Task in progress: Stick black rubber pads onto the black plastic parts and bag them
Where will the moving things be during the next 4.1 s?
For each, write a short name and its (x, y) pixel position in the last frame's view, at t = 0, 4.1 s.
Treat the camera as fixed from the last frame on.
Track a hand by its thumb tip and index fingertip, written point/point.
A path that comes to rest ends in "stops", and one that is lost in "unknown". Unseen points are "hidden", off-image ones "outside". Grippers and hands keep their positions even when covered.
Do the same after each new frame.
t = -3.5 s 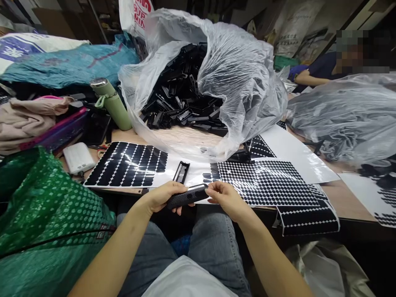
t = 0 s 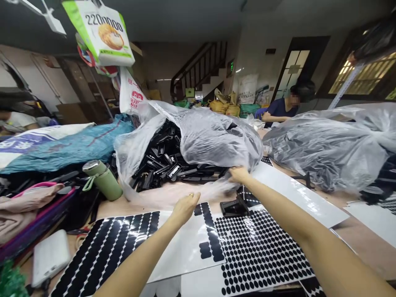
translucent plastic bag of black parts: (189, 150) (182, 167)
left hand: (192, 202)/(199, 197) (180, 222)/(175, 220)
right hand: (223, 174)/(225, 171) (283, 239)/(280, 212)

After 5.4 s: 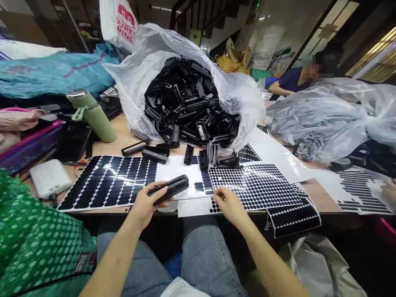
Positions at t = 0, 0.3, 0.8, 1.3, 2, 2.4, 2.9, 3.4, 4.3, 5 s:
black plastic part: (170, 191) (185, 198) (187, 201) (188, 198) (170, 195) (174, 197) (175, 198) (178, 200) (177, 180) (171, 185)
black plastic part: (167, 184) (180, 193) (183, 194) (184, 192) (168, 190) (173, 193) (173, 195) (175, 195) (179, 187) (185, 202)
oblong black rubber pad: hidden hidden hidden hidden (194, 184) (189, 194) (189, 196) (190, 197) hidden hidden
left hand: (169, 188)/(167, 183) (181, 194)/(180, 189) (185, 193)/(186, 192) (179, 193)/(180, 190) (165, 190)/(167, 188) (170, 193)/(172, 189) (172, 194)/(174, 191) (173, 196)/(174, 192) (171, 186)/(174, 183) (181, 195)/(185, 191)
right hand: (213, 193)/(213, 196) (214, 209)/(214, 213) (195, 196)/(196, 201) (198, 187)/(198, 187) (199, 183)/(200, 186) (190, 191)/(193, 195) (192, 193)/(194, 197) (195, 193)/(196, 198) (215, 199)/(214, 201) (197, 196)/(196, 201)

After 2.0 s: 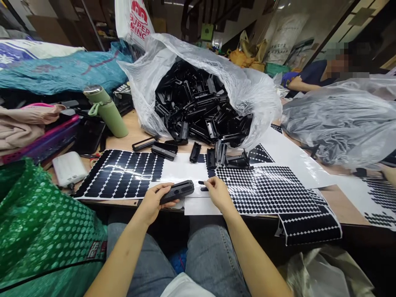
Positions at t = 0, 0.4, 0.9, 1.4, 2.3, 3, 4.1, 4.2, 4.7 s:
black plastic part: (177, 192) (181, 195) (182, 196) (186, 198) (186, 178) (179, 182) stops
black plastic part: (175, 186) (180, 189) (180, 192) (182, 192) (187, 184) (192, 199) (179, 191) (179, 193) (186, 198)
oblong black rubber pad: (202, 182) (196, 192) (196, 194) (197, 195) hidden hidden hidden hidden hidden
oblong black rubber pad: hidden hidden hidden hidden hidden hidden (203, 185) (201, 186) (200, 193)
left hand: (172, 186)/(174, 184) (177, 189)/(179, 186) (179, 190)/(181, 187) (180, 192)/(181, 189) (179, 182)/(181, 180) (188, 192)/(192, 189) (171, 186)/(175, 183) (172, 187)/(176, 184) (177, 192)/(182, 189)
right hand: (206, 181)/(207, 185) (197, 189)/(200, 194) (199, 191)/(201, 195) (202, 191)/(203, 197) (222, 199)/(221, 200) (204, 194)/(203, 199) (207, 184)/(207, 187) (206, 184)/(206, 188) (203, 190)/(206, 195)

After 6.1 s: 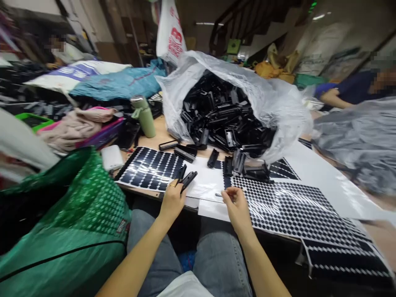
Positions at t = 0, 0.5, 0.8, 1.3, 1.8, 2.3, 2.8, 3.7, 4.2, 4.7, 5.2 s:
black plastic part: (184, 154) (184, 154) (184, 154) (205, 169) (201, 190) (204, 195) (206, 197) (210, 192) (211, 193) (210, 193) (203, 175)
black plastic part: (188, 150) (188, 150) (188, 150) (199, 164) (198, 182) (208, 187) (210, 189) (208, 183) (211, 185) (209, 184) (201, 170)
oblong black rubber pad: hidden hidden hidden (218, 194) (218, 195) (207, 196) (208, 197) hidden hidden hidden hidden
right hand: (224, 191)/(228, 190) (220, 197)/(223, 195) (237, 199)/(238, 201) (224, 194)/(222, 195) (223, 193)/(222, 197) (213, 194)/(213, 198) (215, 195)/(214, 200) (242, 192)/(240, 194) (224, 190)/(223, 196) (224, 189)/(226, 190) (233, 201)/(234, 201)

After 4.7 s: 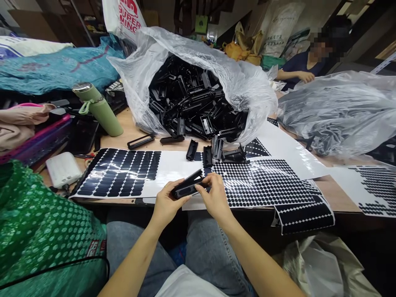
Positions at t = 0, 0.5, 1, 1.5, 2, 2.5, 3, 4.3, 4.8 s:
black plastic part: (187, 191) (178, 172) (175, 169) (175, 169) (175, 169) (175, 169) (175, 169) (178, 169) outside
black plastic part: (187, 181) (177, 167) (180, 179) (187, 199) (188, 202) (189, 201) (191, 203) (183, 171) outside
oblong black rubber pad: hidden (211, 191) (203, 195) (201, 193) (202, 197) hidden hidden hidden hidden
left hand: (188, 193)/(183, 177) (172, 184)/(171, 170) (179, 182)/(179, 185) (188, 190)/(187, 198) (189, 193)/(187, 199) (190, 192)/(186, 198) (192, 193)/(191, 198) (175, 183)/(174, 172) outside
right hand: (203, 182)/(205, 183) (214, 191)/(215, 191) (210, 191)/(210, 195) (206, 189)/(207, 194) (207, 191)/(207, 196) (219, 191)/(220, 191) (217, 198)/(217, 203) (201, 200)/(204, 197) (205, 204)/(207, 202)

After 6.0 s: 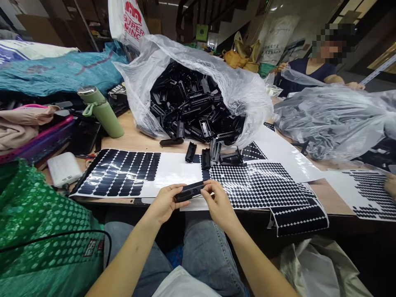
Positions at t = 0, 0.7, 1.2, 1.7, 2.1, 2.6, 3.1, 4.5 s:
oblong black rubber pad: hidden hidden (207, 184) (207, 181) (203, 182) (192, 194) (193, 196) hidden
left hand: (183, 187)/(186, 185) (188, 190)/(191, 189) (174, 183)/(177, 183) (175, 185)/(176, 186) (177, 186)/(180, 185) (186, 188)/(189, 187) (187, 190)/(191, 188) unknown
right hand: (207, 190)/(206, 196) (202, 192)/(201, 197) (209, 182)/(211, 179) (210, 183)/(209, 183) (206, 184)/(205, 188) (197, 191)/(197, 196) (198, 192)/(198, 198) (191, 202)/(196, 195)

